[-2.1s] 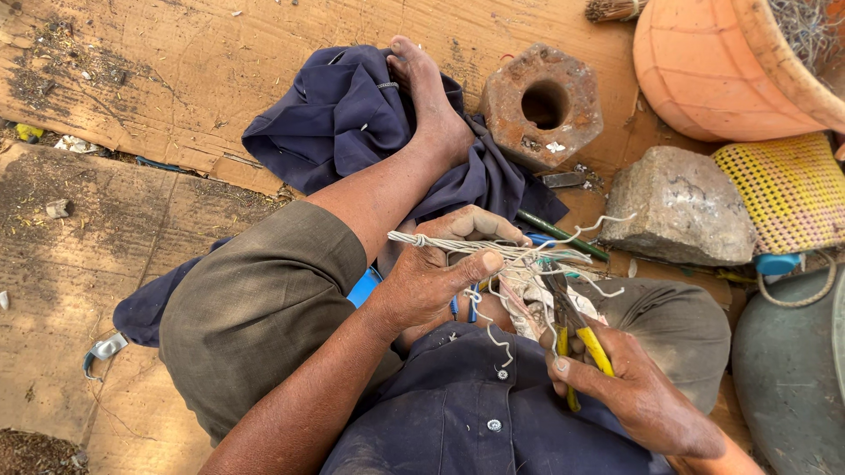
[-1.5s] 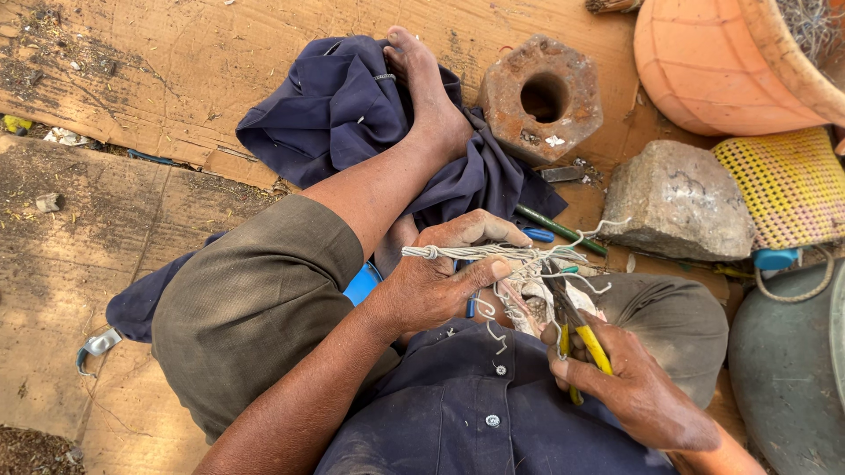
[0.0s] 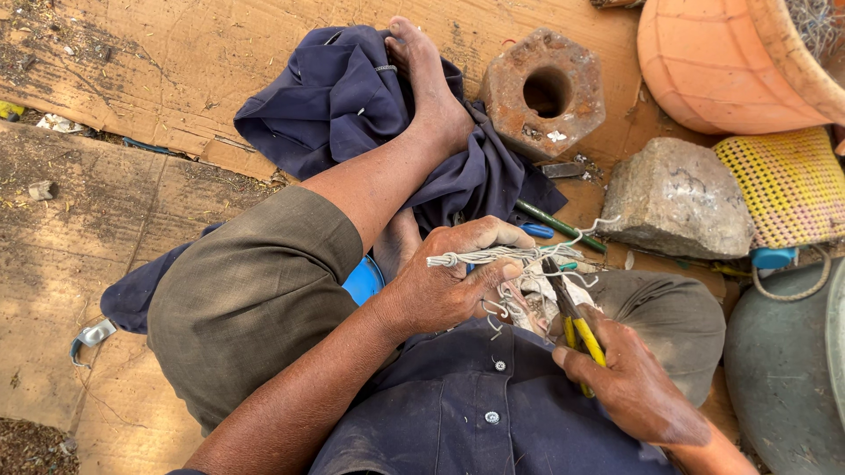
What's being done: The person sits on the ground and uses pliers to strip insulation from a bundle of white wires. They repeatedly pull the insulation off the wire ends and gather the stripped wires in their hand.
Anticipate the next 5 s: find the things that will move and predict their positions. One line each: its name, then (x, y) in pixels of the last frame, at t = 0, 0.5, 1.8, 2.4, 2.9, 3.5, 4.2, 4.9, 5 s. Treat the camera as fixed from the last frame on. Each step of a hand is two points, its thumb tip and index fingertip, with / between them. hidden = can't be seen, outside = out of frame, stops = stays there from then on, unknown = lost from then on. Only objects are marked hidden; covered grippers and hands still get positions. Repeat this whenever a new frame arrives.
bundle of white wires: (522, 259) (520, 263) (516, 253) (465, 217) (377, 155) (350, 130) (374, 156) (405, 177) (412, 184)
yellow-handled pliers: (570, 315) (569, 318) (570, 317) (583, 331) (566, 262) stops
left hand: (517, 270)/(527, 247) (517, 276)/(527, 252) (507, 264)/(514, 245) (450, 190)/(469, 201) (318, 129)/(358, 135) (280, 117)/(335, 118) (317, 136)/(356, 136) (365, 150)/(393, 157) (375, 158)/(397, 165)
right hand: (551, 348)/(572, 354) (550, 345)/(570, 358) (553, 356)/(548, 339) (567, 357)/(579, 338) (525, 216)/(537, 205) (458, 129)/(459, 118) (759, 51)/(756, 34) (474, 253)/(479, 244) (477, 250)/(483, 247)

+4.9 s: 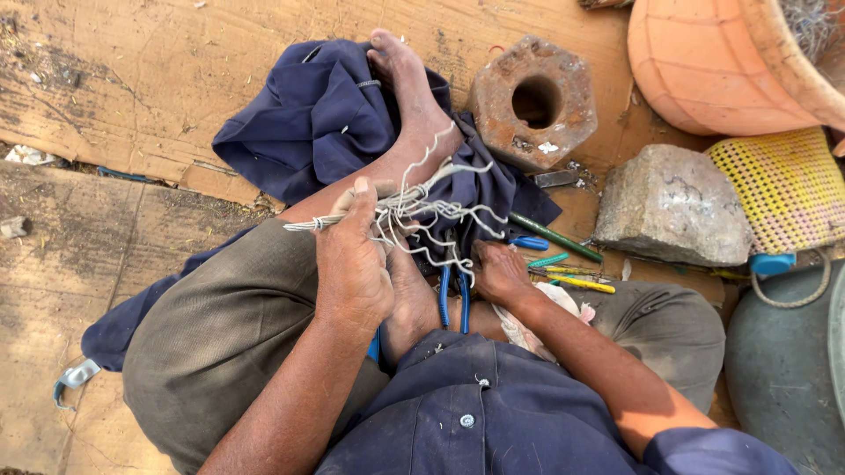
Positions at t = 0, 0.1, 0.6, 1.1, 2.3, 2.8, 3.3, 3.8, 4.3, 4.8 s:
bundle of white wires: (403, 207) (409, 214) (465, 231) (491, 238) (524, 269) (517, 238) (516, 243) (503, 223) (492, 218) (490, 213)
yellow-handled pliers: (568, 278) (568, 278) (568, 278) (568, 278) (568, 278) (568, 278) (568, 278) (568, 278) (557, 279) (547, 280)
left hand: (361, 183)/(389, 187) (371, 190)/(394, 195) (447, 224)/(456, 212) (478, 236)/(482, 225) (483, 261)/(497, 250) (466, 247)/(489, 233) (474, 257)/(488, 234) (462, 256)/(482, 224) (457, 227)/(476, 221) (473, 237)/(477, 232)
right hand: (473, 267)/(478, 258) (476, 265)/(482, 262) (763, 111)/(756, 91) (613, 223)/(541, 214) (632, 230)/(623, 204) (556, 272)/(550, 250) (549, 265)/(556, 248) (557, 275)/(556, 258) (546, 287)/(546, 249) (545, 291)/(565, 282)

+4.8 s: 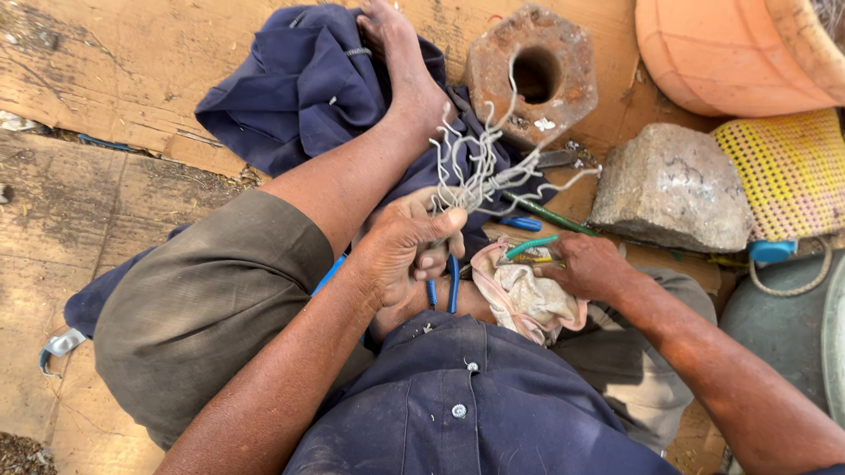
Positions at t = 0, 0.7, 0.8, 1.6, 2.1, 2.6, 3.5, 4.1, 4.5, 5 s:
bundle of white wires: (478, 187) (488, 195) (489, 196) (499, 219) (501, 234) (512, 232) (528, 235) (521, 232) stops
yellow-handled pliers: (539, 260) (630, 325) (674, 335) (807, 358) (663, 366) (557, 352) (547, 318) (543, 313) stops
white and pink rag: (528, 293) (562, 314) (592, 319) stops
left hand: (459, 211)/(466, 207) (448, 210)/(479, 225) (449, 213)/(476, 231) (455, 224)/(482, 271) (461, 226)/(478, 298) (469, 226)/(490, 267) (493, 240)/(506, 257) (499, 241)/(501, 251) stops
right hand: (538, 273)/(560, 264) (636, 346)/(624, 331) (690, 352)/(676, 343) (789, 385)/(758, 368) (704, 403)/(657, 397) (569, 357)/(575, 329) (562, 317)/(570, 293) (558, 313)/(575, 291) stops

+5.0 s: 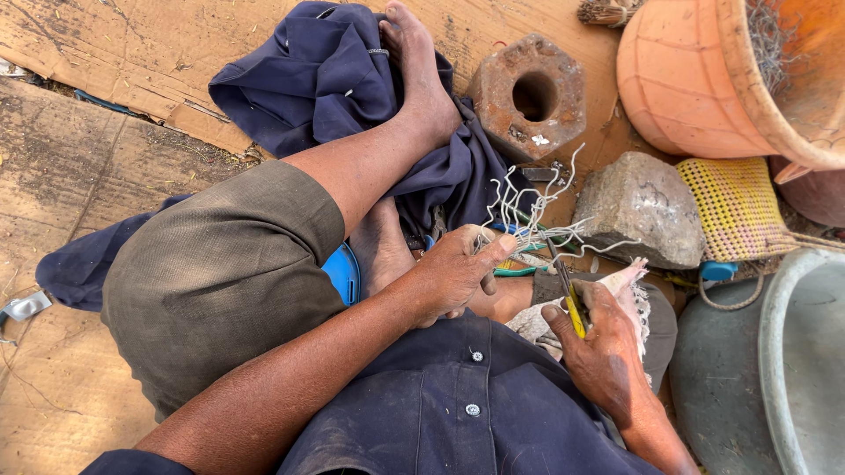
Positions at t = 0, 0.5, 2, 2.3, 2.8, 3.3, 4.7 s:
bundle of white wires: (527, 234) (528, 235) (524, 235) (511, 237) (514, 244) (515, 247) (512, 255)
yellow-handled pliers: (569, 298) (567, 297) (560, 298) (540, 293) (552, 298) (548, 299) (542, 302)
left hand: (512, 240)/(501, 251) (509, 237)/(503, 260) (509, 243)/(506, 254) (498, 238)/(495, 257) (495, 235)/(490, 267) (499, 242)/(491, 268) (499, 248)/(493, 282)
right hand: (547, 310)/(568, 293) (545, 307)/(567, 295) (540, 308)/(556, 306) (523, 308)/(537, 308) (533, 314)/(534, 303) (531, 310)/(544, 306) (522, 315)/(533, 305)

